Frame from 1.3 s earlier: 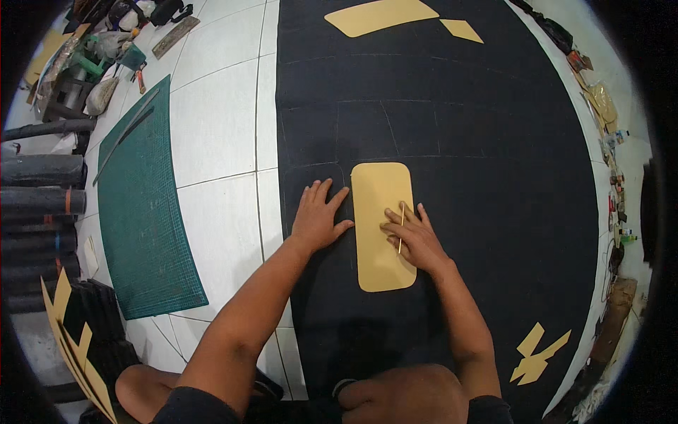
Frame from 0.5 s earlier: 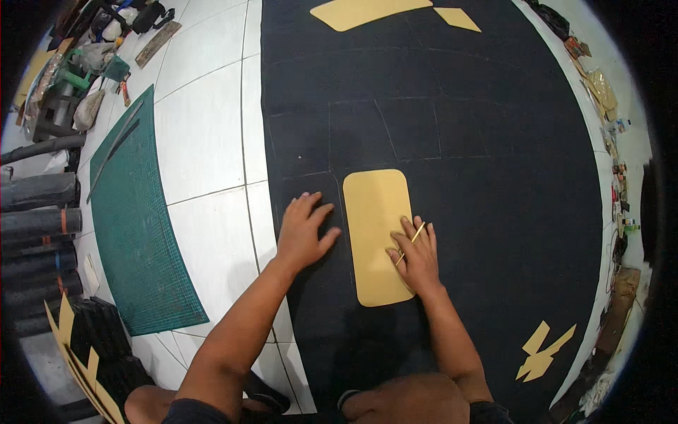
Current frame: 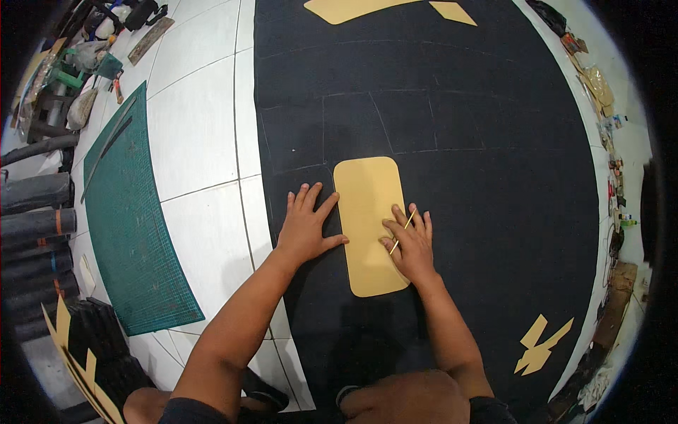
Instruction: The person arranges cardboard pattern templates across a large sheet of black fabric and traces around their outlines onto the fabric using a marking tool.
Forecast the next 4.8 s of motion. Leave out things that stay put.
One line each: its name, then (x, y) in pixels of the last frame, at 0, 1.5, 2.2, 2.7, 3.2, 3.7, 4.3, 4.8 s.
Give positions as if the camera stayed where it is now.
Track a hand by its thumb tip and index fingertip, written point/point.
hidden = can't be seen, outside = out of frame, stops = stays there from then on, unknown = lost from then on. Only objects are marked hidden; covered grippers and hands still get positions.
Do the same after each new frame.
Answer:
thin yellow marking tool: (403, 232) (405, 231) (404, 237) (404, 240) (408, 230) (396, 236) (359, 264) (348, 188)
left hand: (346, 242)/(335, 194) (346, 241)/(337, 191) (346, 244)/(337, 196) (347, 248)/(337, 200) (386, 272)/(386, 242) (398, 275)/(388, 247) (403, 282)/(395, 255) (400, 276)/(390, 247)
right hand: (382, 241)/(386, 223) (384, 239)/(388, 221) (383, 244)/(387, 226) (383, 247)/(387, 230) (389, 244)/(387, 224) (392, 241)/(384, 238) (360, 267)/(358, 261) (345, 192)/(345, 185)

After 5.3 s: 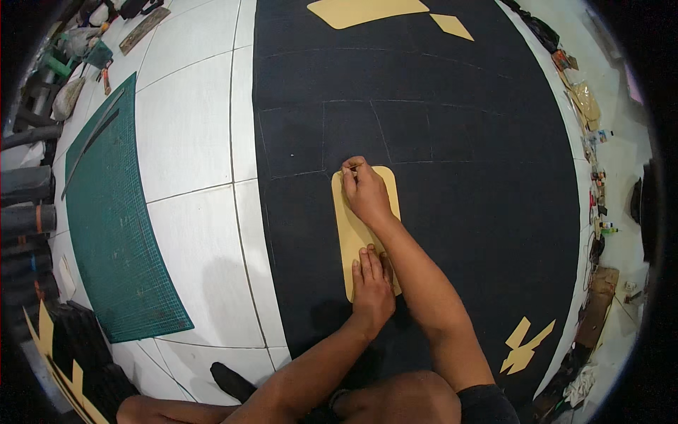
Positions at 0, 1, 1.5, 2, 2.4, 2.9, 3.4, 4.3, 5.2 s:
yellow rounded rectangular cardboard template: (367, 233) (367, 233) (367, 233) (367, 233) (367, 233) (367, 233) (367, 233) (387, 222) (419, 212)
thin yellow marking tool: (354, 170) (401, 179) (403, 267) (402, 297) (386, 300) (368, 304) (351, 297) (501, 302) (498, 307)
left hand: (387, 281)/(382, 253) (388, 285)/(382, 250) (384, 283)/(380, 248) (385, 283)/(381, 247) (386, 282)/(381, 248) (379, 260)/(381, 245) (375, 259)/(381, 245) (361, 251)/(354, 211) (401, 239)/(410, 226)
right hand: (346, 168)/(347, 165) (399, 180)/(399, 176) (403, 269)/(404, 262) (398, 300)/(402, 294) (384, 304)/(387, 301) (366, 305)/(368, 301) (349, 300)/(350, 296) (495, 305)/(499, 300) (485, 312)/(490, 307)

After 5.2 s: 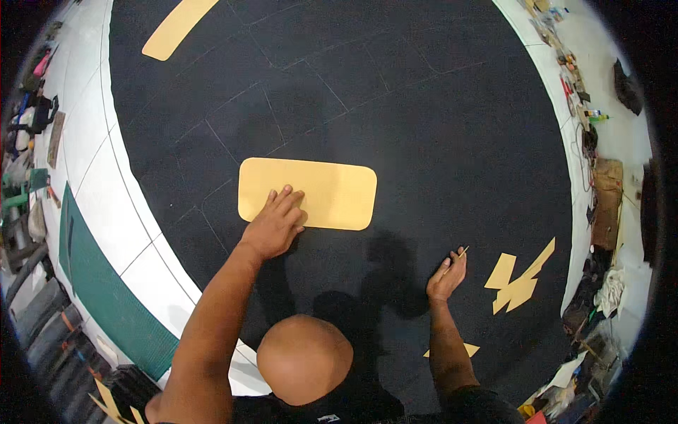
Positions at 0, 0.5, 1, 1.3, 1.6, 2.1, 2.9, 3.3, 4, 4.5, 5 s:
yellow rounded rectangular cardboard template: (307, 193) (315, 197) (342, 214) (346, 213) (332, 200) (321, 197) (309, 207) stops
thin yellow marking tool: (463, 252) (467, 246) (427, 223) (382, 224) (369, 209) (367, 193) (353, 201) stops
left hand: (299, 227)/(307, 208) (336, 231)/(326, 210) (346, 237)/(347, 215) (345, 261)/(336, 255) (380, 300)/(372, 302) (296, 261)/(292, 249) (300, 247)/(278, 208) stops
right hand: (447, 261)/(453, 253) (457, 252)/(462, 245) (423, 241)/(423, 233) (375, 248)/(382, 240) (361, 236)/(369, 226) (366, 219)/(363, 205) (352, 227)/(349, 213) stops

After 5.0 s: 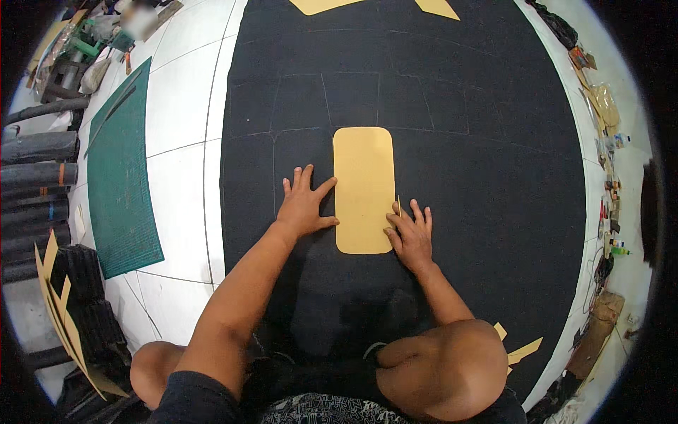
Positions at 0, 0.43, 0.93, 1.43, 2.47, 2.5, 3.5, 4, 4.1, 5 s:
thin yellow marking tool: (399, 208) (395, 208) (411, 213) (350, 154) (378, 132) (381, 133) (392, 230) (394, 245) (392, 254) (347, 252)
left hand: (334, 223)/(334, 179) (350, 220)/(354, 186) (373, 231)/(368, 194) (375, 220)/(374, 186) (371, 219)/(375, 188) (370, 219)/(374, 188) (367, 226)/(377, 181) (371, 234)/(382, 180) stops
right hand: (386, 230)/(390, 216) (385, 231)/(389, 216) (394, 223)/(397, 206) (347, 154)/(345, 153) (374, 131)/(374, 130) (378, 132)/(378, 131) (393, 236)/(392, 228) (396, 248)/(394, 239) (393, 258)/(393, 251) (343, 258)/(337, 246)

